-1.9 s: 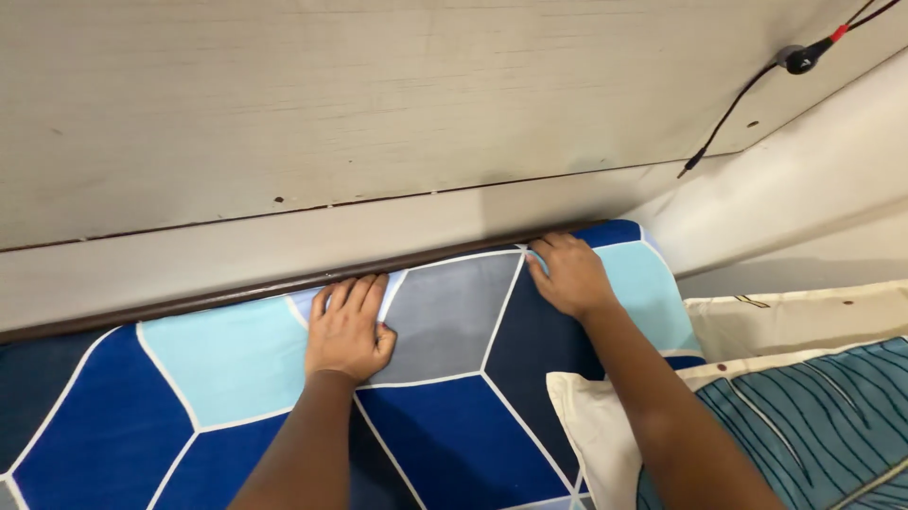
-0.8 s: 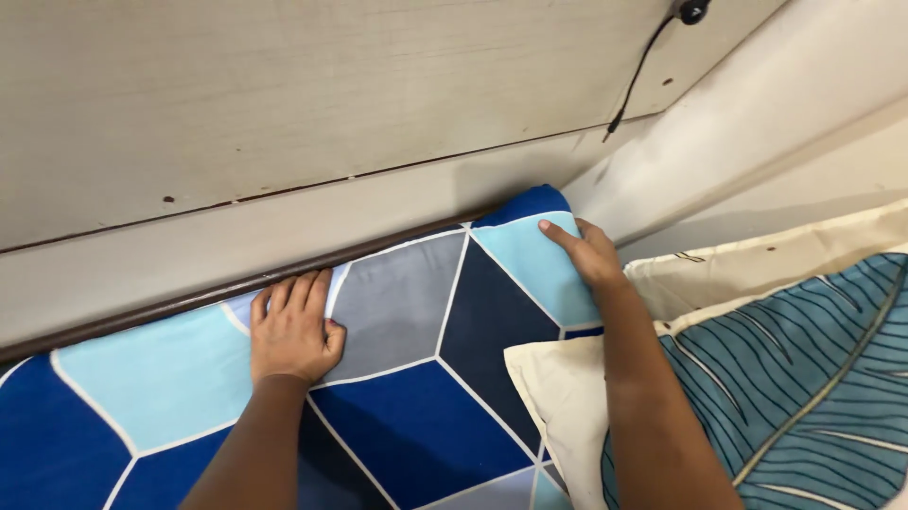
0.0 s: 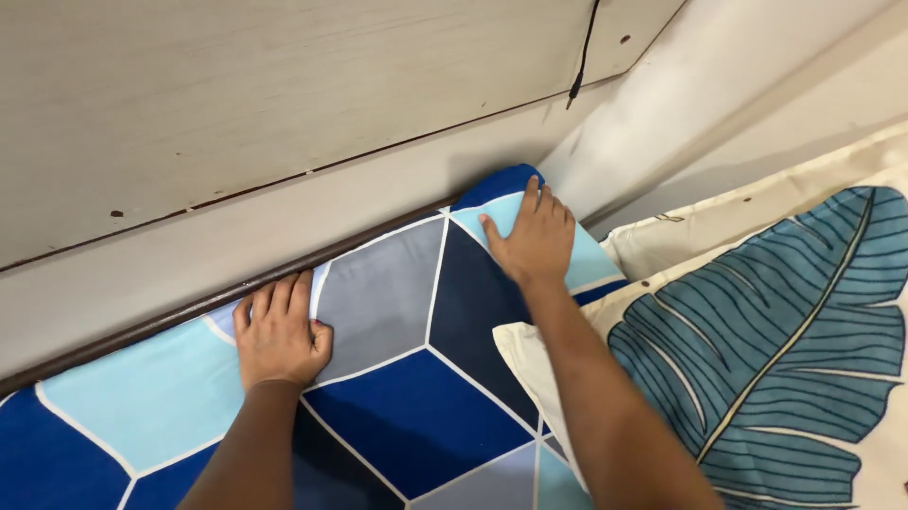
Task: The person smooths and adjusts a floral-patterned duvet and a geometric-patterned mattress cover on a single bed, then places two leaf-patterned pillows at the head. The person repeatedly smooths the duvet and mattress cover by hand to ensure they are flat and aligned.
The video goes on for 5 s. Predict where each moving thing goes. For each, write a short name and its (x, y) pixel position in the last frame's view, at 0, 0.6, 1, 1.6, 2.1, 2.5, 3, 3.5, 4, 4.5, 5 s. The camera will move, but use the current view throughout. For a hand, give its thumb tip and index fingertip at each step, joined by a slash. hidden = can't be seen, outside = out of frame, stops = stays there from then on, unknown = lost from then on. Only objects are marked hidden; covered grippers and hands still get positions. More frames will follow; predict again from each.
left hand: (313, 322)/(301, 268) (310, 318)/(299, 263) (304, 317)/(311, 254) (309, 304)/(301, 250) (310, 309)/(301, 254) (308, 302)/(300, 249) (315, 303)/(312, 253) (333, 305)/(330, 261) outside outside outside
right hand: (487, 219)/(539, 179) (492, 197)/(527, 192) (504, 180)/(517, 161) (498, 179)/(514, 167) (484, 171)/(507, 176) (489, 180)/(524, 155) (457, 457)/(509, 409) (475, 461)/(523, 416) (478, 469)/(526, 421) (480, 481)/(523, 429) outside

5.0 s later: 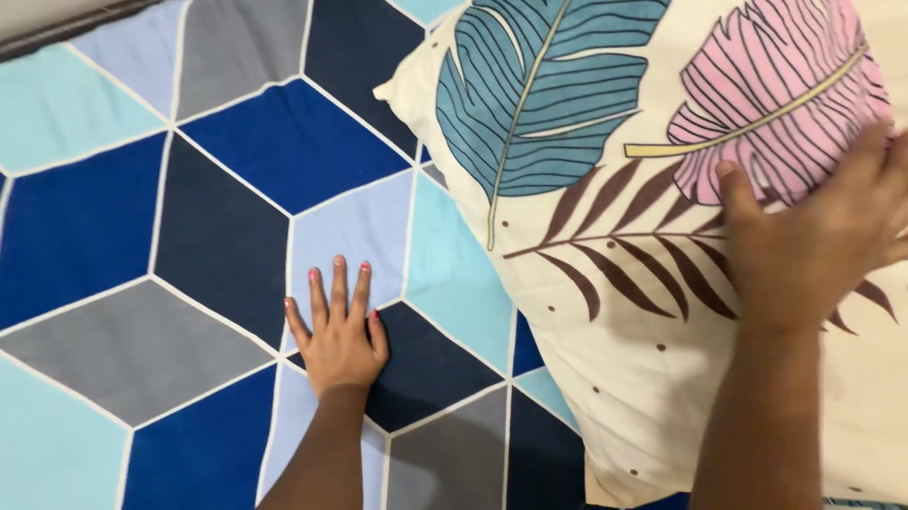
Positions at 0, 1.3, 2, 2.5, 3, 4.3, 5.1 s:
cream pillow with teal and pink leaves: (695, 238) (239, 364) (252, 375) (252, 375) (252, 375) (252, 375) (287, 382)
cream pillow with grey-blue and brown leaves: outside outside outside (801, 115) (851, 59) (812, 71) (876, 51)
left hand: (371, 315)/(369, 267) (337, 475)/(318, 431) (352, 417)/(328, 395) (601, 218)/(584, 186) (618, 172)/(593, 134) (727, 351)/(728, 349) outside
right hand: (706, 193)/(838, 137) outside (776, 201)/(883, 139) (858, 46)/outside outside outside (537, 355)/(532, 306)

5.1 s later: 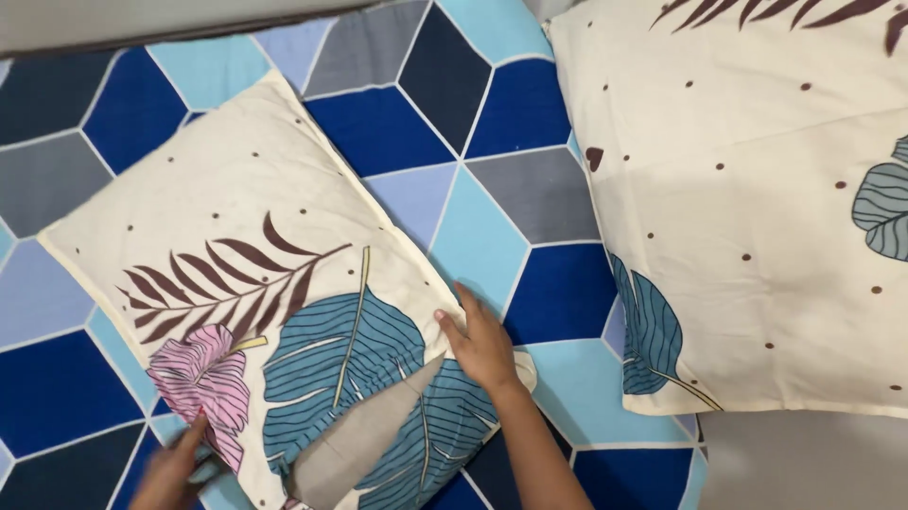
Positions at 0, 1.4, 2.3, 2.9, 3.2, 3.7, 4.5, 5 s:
cream pillow with teal and pink leaves: (270, 290) (502, 236) (606, 206) (609, 212) (601, 216) (605, 207) (613, 220) (613, 301)
left hand: (206, 410)/(219, 419) (438, 292)/(415, 278) (496, 325)/(509, 322) (538, 461)/(534, 465) (511, 468)/(506, 475) (485, 444)/(480, 437) (534, 460)/(546, 477) outside
right hand: (434, 310)/(453, 281) (602, 246)/(639, 244) (748, 213)/(741, 241) (810, 331)/(843, 350) (608, 333)/(636, 292) (510, 490)/(503, 463) (804, 372)/(791, 397) (767, 505)/(788, 500)

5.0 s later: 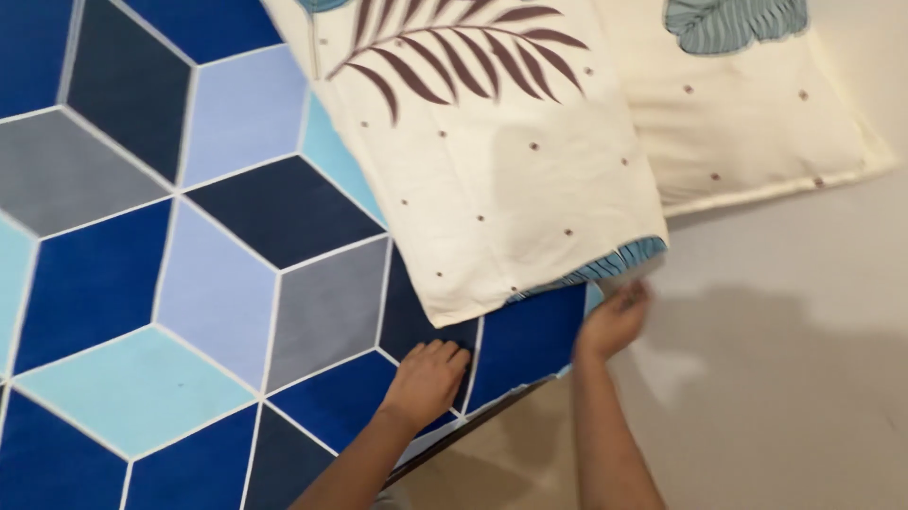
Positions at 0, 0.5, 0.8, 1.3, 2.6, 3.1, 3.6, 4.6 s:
left hand: (462, 367)/(467, 355) (498, 406)/(543, 377) (501, 412)/(527, 382) (410, 425)/(426, 393) outside outside outside outside
right hand: (625, 278)/(644, 273) (591, 342)/(619, 335) (564, 348)/(607, 340) (424, 356)/(456, 326) outside/(134, 495) outside outside outside

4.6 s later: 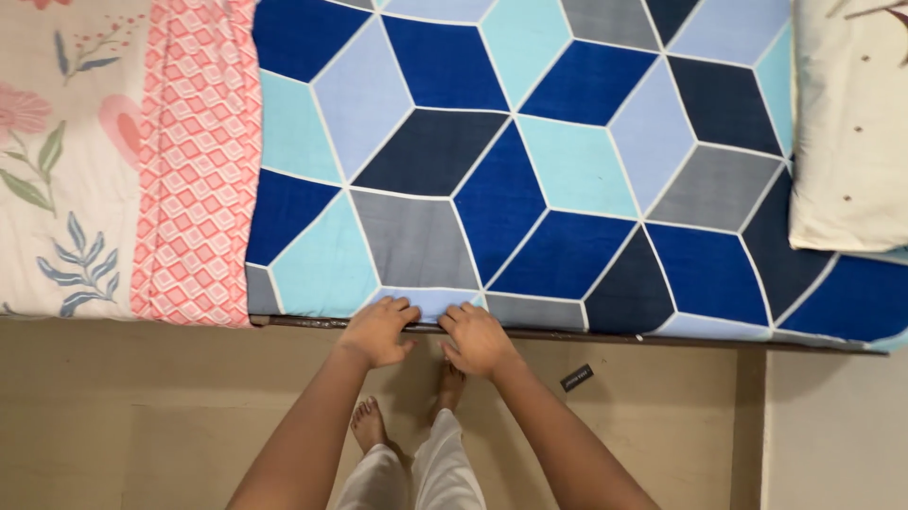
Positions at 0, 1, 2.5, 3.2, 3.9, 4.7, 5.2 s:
floral duvet with pink patterned border: (113, 156) (113, 156) (113, 156) outside outside outside outside
left hand: (411, 342)/(414, 318) (464, 232)/(488, 195) outside (423, 45)/(413, 15) outside outside outside
right hand: (442, 344)/(444, 326) (503, 159)/(511, 112) outside outside outside outside outside

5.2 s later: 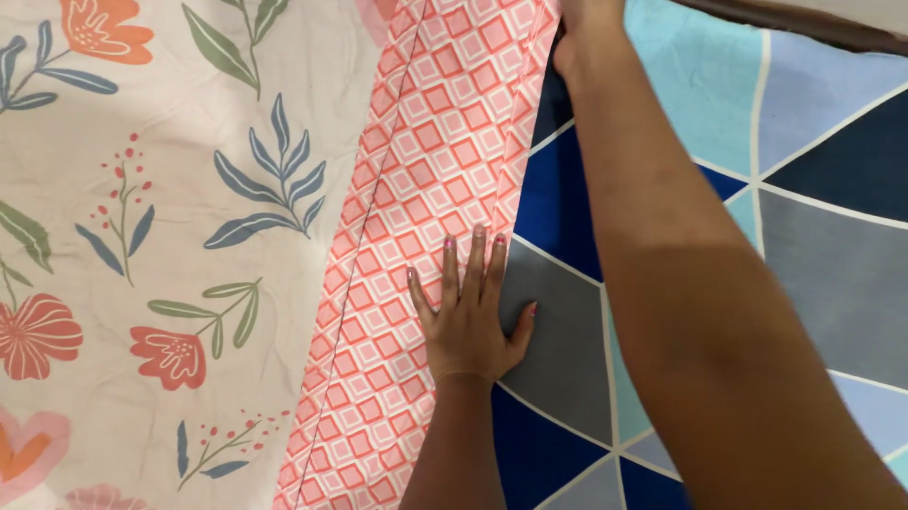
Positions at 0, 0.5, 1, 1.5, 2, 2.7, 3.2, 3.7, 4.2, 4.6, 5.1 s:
floral duvet with pink patterned border: (191, 305) (170, 305) (170, 305) (170, 305) (170, 305) (170, 305) outside outside outside outside outside
left hand: (526, 306)/(493, 239) (524, 311)/(490, 244) (508, 319)/(470, 264) outside outside outside outside outside outside outside outside
right hand: outside (513, 37)/outside (401, 296)/(396, 239) outside outside outside outside outside outside outside outside

